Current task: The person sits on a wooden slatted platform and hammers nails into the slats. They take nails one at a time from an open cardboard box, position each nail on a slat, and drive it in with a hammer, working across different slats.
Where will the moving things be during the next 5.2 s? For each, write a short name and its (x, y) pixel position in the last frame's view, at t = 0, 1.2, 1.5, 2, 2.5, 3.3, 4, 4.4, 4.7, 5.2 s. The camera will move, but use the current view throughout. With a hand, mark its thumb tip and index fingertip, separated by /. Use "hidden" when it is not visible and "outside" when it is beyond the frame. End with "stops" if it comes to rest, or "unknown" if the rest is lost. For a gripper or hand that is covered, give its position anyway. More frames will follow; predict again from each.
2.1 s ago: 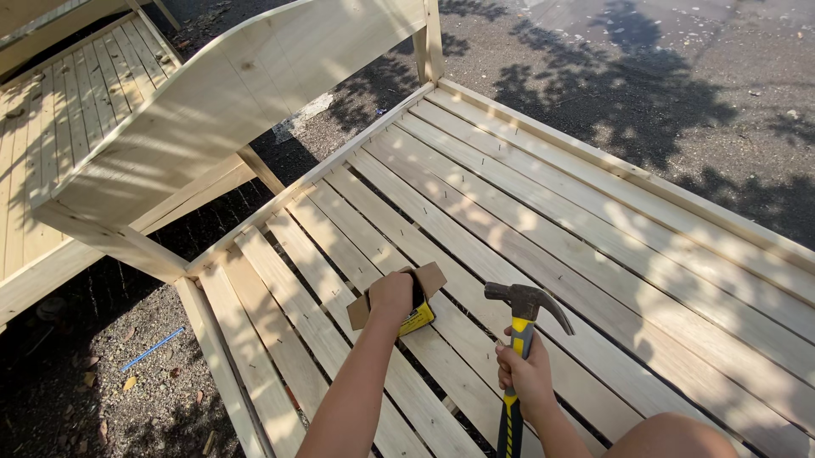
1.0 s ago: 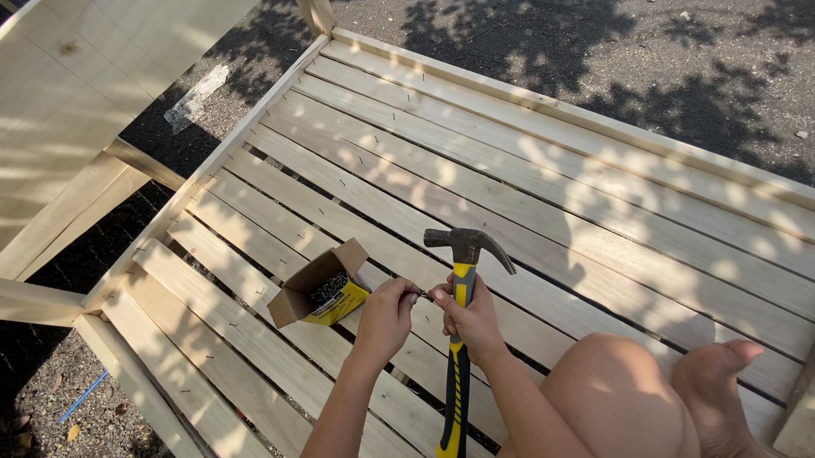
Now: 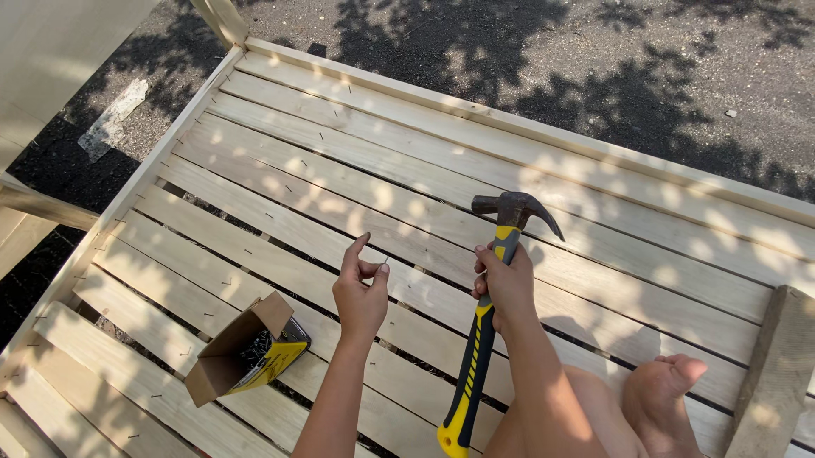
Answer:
claw hammer with yellow and black handle: (490, 295) (470, 252) (473, 250) (460, 242) (463, 240) (462, 238) (465, 238) (461, 239) (447, 240) (451, 240)
small steel nail: (385, 262) (434, 201) (437, 200) (439, 203) (438, 201) (436, 203) (435, 204) (437, 199) (434, 198) (433, 193)
left hand: (382, 270)/(368, 241) (437, 199)/(434, 200) (438, 201)/(433, 202) (441, 204)/(438, 204) (440, 204)/(437, 203) (423, 192)/(422, 187) (433, 207)/(432, 199) (440, 203)/(437, 202) stops
right hand: (479, 249)/(490, 251) (456, 238)/(465, 237) (463, 231)/(466, 237) (452, 221)/(452, 233) (453, 216)/(456, 219) (456, 217)/(453, 227) (461, 214)/(458, 227) (457, 218)/(453, 220) (441, 223)/(440, 211) (448, 220)/(445, 211)

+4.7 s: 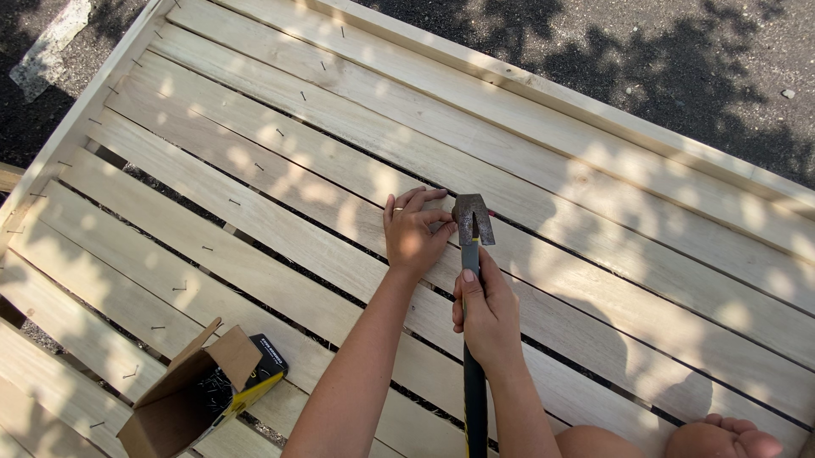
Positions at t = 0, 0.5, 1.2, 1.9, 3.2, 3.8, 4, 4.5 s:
claw hammer with yellow and black handle: (472, 293) (476, 290) (478, 281) (479, 287) (473, 353) (540, 318) (551, 323) (547, 332)
yellow cardboard nail box: (204, 391) (204, 391) (204, 391) (204, 391) (246, 354) (334, 236) stops
left hand: (456, 225)/(453, 223) (459, 222)/(456, 219) (423, 207)/(432, 186) (425, 208)/(433, 185) (288, 309)/(295, 343) (349, 218)/(358, 218) (344, 218)/(351, 222) (355, 236)/(356, 224)
right hand: (466, 271)/(463, 247) (475, 264)/(469, 245) (478, 257)/(468, 239) (478, 264)/(465, 254) (449, 346)/(455, 338) (528, 297)/(537, 268) (537, 304)/(544, 277) (534, 314)/(540, 282)

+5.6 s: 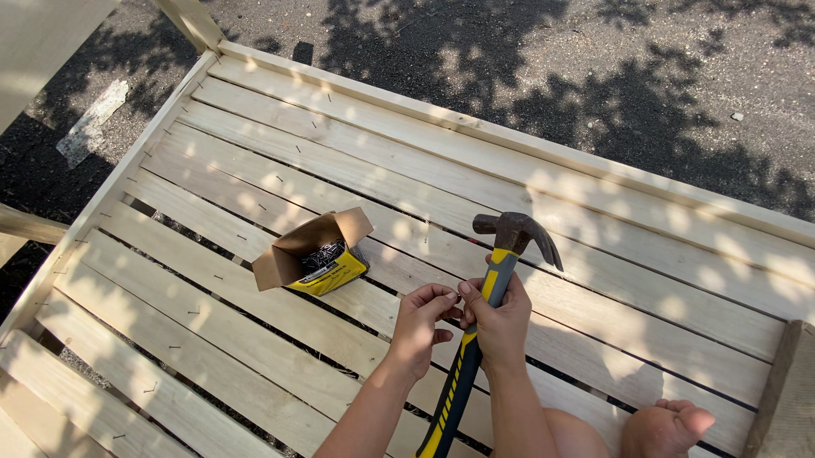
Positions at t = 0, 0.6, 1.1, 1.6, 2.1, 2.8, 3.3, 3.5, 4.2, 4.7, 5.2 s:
claw hammer with yellow and black handle: (484, 308) (490, 296) (485, 281) (471, 279) (472, 283) (472, 238) (460, 232) (456, 234) (473, 234) (449, 232) (462, 250)
small steel nail: (456, 300) (423, 219) (436, 196) stops
left hand: (454, 293)/(456, 299) (418, 217)/(425, 213) (434, 201)/(433, 195) (435, 198)/(436, 192) (435, 198)/(436, 192) (431, 196)/(423, 177) (432, 195)/(423, 177) (431, 196)/(422, 177) (410, 185)/(411, 169) (407, 184)/(415, 172) (408, 188)/(414, 176)
right hand: (463, 285)/(484, 258) (468, 274)/(479, 276) (461, 269)/(473, 268) (455, 264)/(458, 266) (462, 266)/(463, 269) (455, 215)/(463, 219) (444, 213)/(457, 202) (438, 215)/(452, 205) (455, 214)/(468, 205) (431, 214)/(444, 203) (448, 230)/(457, 235)

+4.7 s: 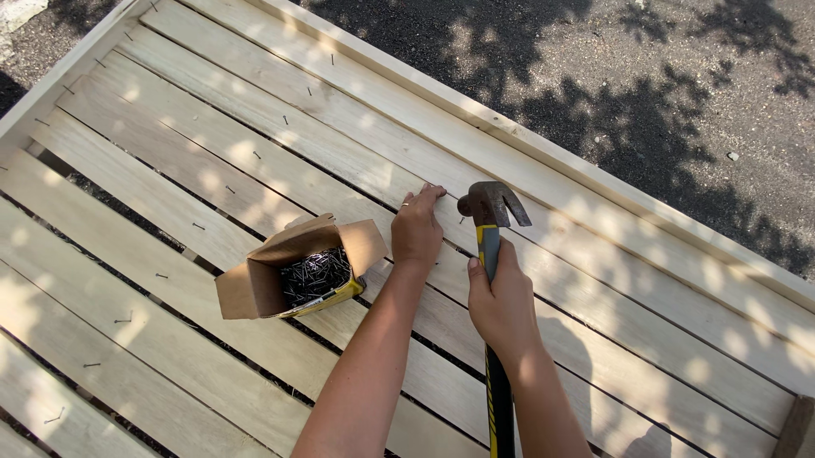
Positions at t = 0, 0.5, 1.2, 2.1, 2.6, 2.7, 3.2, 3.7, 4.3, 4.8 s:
claw hammer with yellow and black handle: (492, 285) (501, 307) (467, 353) (548, 350) (555, 332) (559, 328) (553, 313) (547, 314) (533, 274) (531, 247)
small steel nail: hidden hidden hidden (383, 252) (463, 190) (467, 184) (470, 188) stops
left hand: (429, 201)/(441, 187) (429, 205)/(440, 192) (328, 256)/(330, 251) (396, 261)/(384, 259) (466, 191)/(468, 185) (468, 185)/(470, 178) (472, 190)/(470, 188) (475, 188)/(473, 187) (479, 192)/(476, 189) (463, 183)/(468, 169)
right hand: (473, 259)/(487, 244) (488, 281)/(495, 284) (446, 345)/(451, 320) (539, 318)/(549, 303) (541, 310)/(548, 294) (544, 305)/(551, 290) (534, 299)/(542, 285) (528, 298)/(535, 285) (528, 234)/(525, 249) (521, 210)/(524, 221)

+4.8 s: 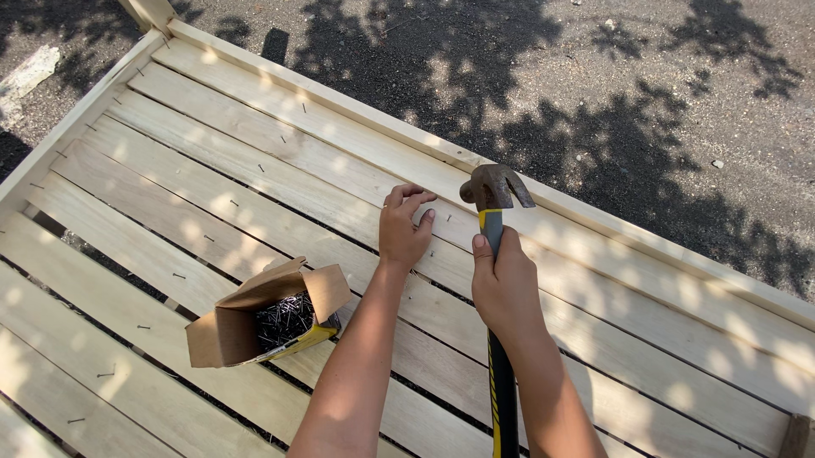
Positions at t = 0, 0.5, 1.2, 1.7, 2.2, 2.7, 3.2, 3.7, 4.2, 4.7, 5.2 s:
claw hammer with yellow and black handle: (494, 275) (494, 273) (452, 390) (420, 413) (439, 411) (457, 406) (512, 330) (485, 310) stops
small steel nail: hidden hidden hidden hidden hidden (386, 304) (414, 212) (428, 207) (448, 177) (452, 182) (454, 184)
left hand: (433, 215)/(436, 201) (415, 210)/(428, 197) (340, 306)/(353, 297) (289, 295)/(281, 288) (282, 313)/(274, 304) (376, 301)/(380, 299) (424, 215)/(419, 215) (429, 215)/(426, 208) (450, 179)/(446, 174) (453, 183)/(451, 181) (456, 186)/(452, 185)
right hand: (480, 240)/(487, 250) (479, 246)/(487, 253) (434, 383)/(444, 361) (400, 404)/(405, 371) (418, 396)/(425, 370) (441, 386)/(450, 362) (511, 289)/(506, 307) (478, 273)/(488, 282) stops

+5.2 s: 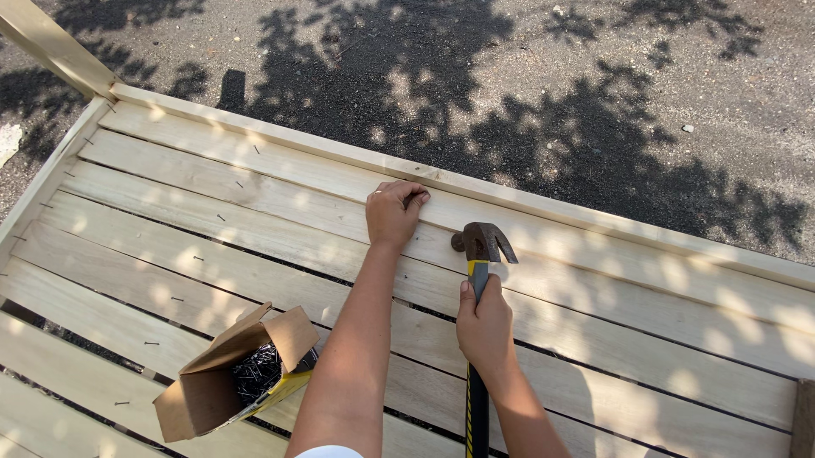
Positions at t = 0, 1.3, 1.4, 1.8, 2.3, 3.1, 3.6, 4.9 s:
claw hammer with yellow and black handle: (478, 312) (485, 240) (485, 235) (476, 263) (466, 384) outside outside (738, 445)
left hand: (426, 194)/(422, 193) (394, 198)/(392, 174) (393, 197)/(392, 172) (390, 193)/(389, 170) (396, 213)/(413, 198) (254, 351)/(255, 339) (248, 367)/(251, 352) (466, 324)/(471, 314)
right hand: (465, 280)/(472, 292) (446, 183)/(460, 195) (449, 181)/(461, 193) (433, 200)/(451, 209) (442, 381)/(450, 354) outside outside (715, 397)/(715, 370)

